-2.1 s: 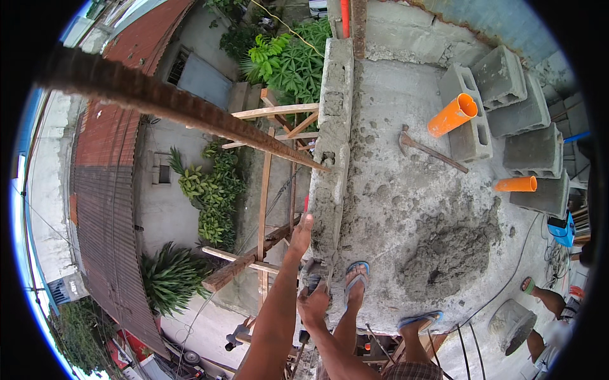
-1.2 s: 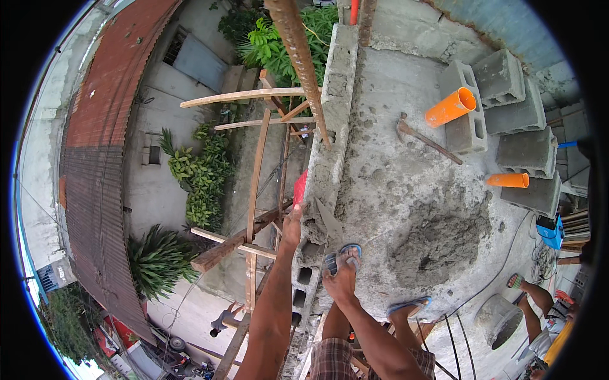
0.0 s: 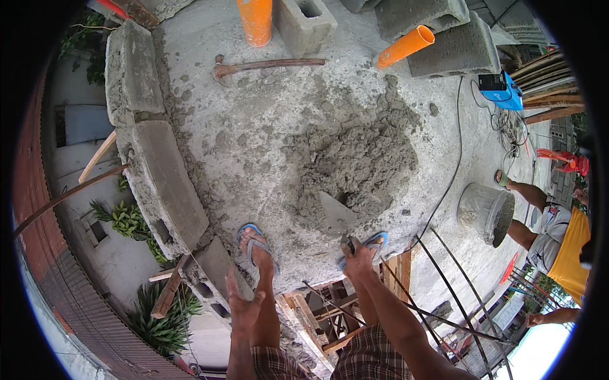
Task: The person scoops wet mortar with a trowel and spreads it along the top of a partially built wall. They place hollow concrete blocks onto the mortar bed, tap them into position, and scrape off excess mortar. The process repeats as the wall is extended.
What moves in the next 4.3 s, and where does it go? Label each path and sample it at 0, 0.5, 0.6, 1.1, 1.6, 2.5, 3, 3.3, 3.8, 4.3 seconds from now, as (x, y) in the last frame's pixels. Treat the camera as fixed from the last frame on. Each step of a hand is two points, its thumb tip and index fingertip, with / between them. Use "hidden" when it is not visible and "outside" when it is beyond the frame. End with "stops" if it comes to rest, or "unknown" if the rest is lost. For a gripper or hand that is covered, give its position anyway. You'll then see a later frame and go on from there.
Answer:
steel masonry trowel with dark handle: (341, 220) (343, 223) (333, 221) (285, 244) (188, 270) (211, 279) (201, 263) (218, 281) (215, 269) (342, 228)
left hand: (258, 289)/(232, 269) (326, 284)/(307, 271) (320, 282)/(298, 271) (186, 272)/(190, 263) (148, 226)/(162, 219) (158, 254)/(168, 241) (155, 252)/(169, 237) (170, 273)/(181, 261) (166, 263)/(184, 262) (338, 297)/(328, 293)
right hand: (345, 247)/(352, 241) (347, 243)/(353, 240) (334, 239)/(337, 234) (299, 277)/(302, 267) (200, 313)/(205, 299) (225, 323)/(228, 308) (223, 294)/(222, 278) (232, 321)/(238, 309) (263, 297)/(255, 284) (342, 256)/(349, 250)

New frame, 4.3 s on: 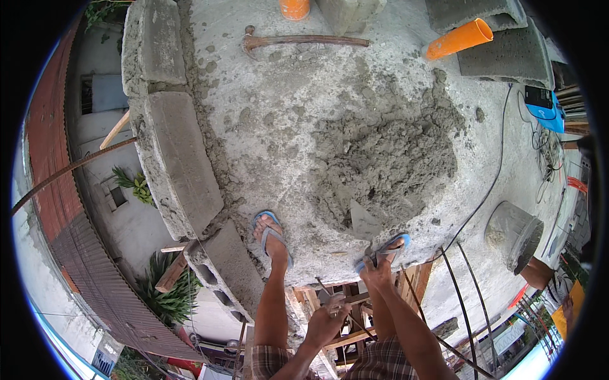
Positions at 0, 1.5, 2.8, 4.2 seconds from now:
steel masonry trowel with dark handle: (366, 229) (368, 237) (241, 261) (231, 267)
left hand: (350, 307)/(340, 299) (310, 266)/(312, 267) (167, 252)/(183, 240) (198, 268)/(213, 261)
right hand: (362, 260)/(370, 253) (363, 261)/(365, 262) (252, 295)/(261, 289) (251, 302)/(253, 288)

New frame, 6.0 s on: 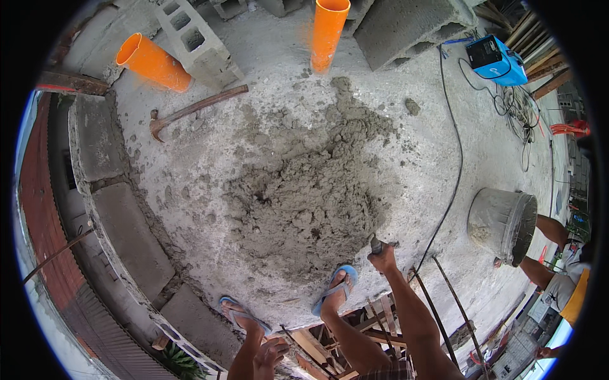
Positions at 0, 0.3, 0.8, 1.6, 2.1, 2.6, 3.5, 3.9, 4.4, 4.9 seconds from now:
steel masonry trowel with dark handle: (367, 231) (356, 230) (283, 276) (206, 359) (199, 370) (213, 353) (208, 354) (207, 352) (231, 360) (253, 374)
left hand: (269, 336)/(270, 333) (263, 352)/(267, 343) (244, 375)/(256, 361) (223, 356)/(221, 351) (242, 352)/(242, 345) (233, 371)/(239, 361) (210, 374)/(220, 363) (221, 371)/(233, 362) (219, 373)/(228, 364) outside/(235, 376)
right hand: (375, 258)/(379, 256) (359, 255)/(364, 253) (307, 286)/(304, 275) (208, 358)/(205, 354) (204, 373)/(202, 369) (241, 374)/(232, 363) (231, 374)/(220, 362) (227, 360)/(214, 354) (248, 370)/(239, 360) outside/(263, 377)

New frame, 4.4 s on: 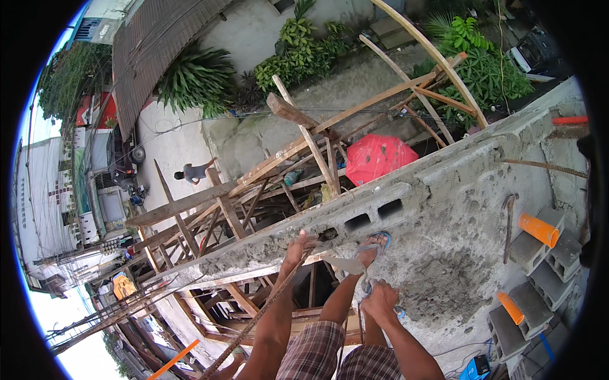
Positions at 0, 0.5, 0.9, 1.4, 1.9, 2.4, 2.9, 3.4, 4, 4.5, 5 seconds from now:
steel masonry trowel with dark handle: (353, 268) (321, 277) (351, 260) (327, 273) (325, 258) (363, 269) (434, 296) (422, 296) (423, 302) (390, 252) (356, 235)
left hand: (301, 233)/(307, 236) (271, 233)/(278, 234) (295, 232)/(305, 232) (284, 231)/(292, 234) (275, 233)/(292, 233) (269, 239)/(276, 236) (366, 323)/(378, 312) (402, 327)/(400, 314) (400, 297)/(394, 286) (394, 184)/(386, 184) (385, 208)/(381, 198)
right hand: (366, 298)/(369, 285) (316, 298)/(322, 288) (339, 291)/(350, 282) (335, 297)/(340, 301) (340, 275)/(340, 278) (373, 297)/(377, 285) (422, 303)/(416, 306) (412, 305)/(409, 307) (411, 315)/(411, 315) (365, 271)/(371, 264) (321, 249)/(334, 255)

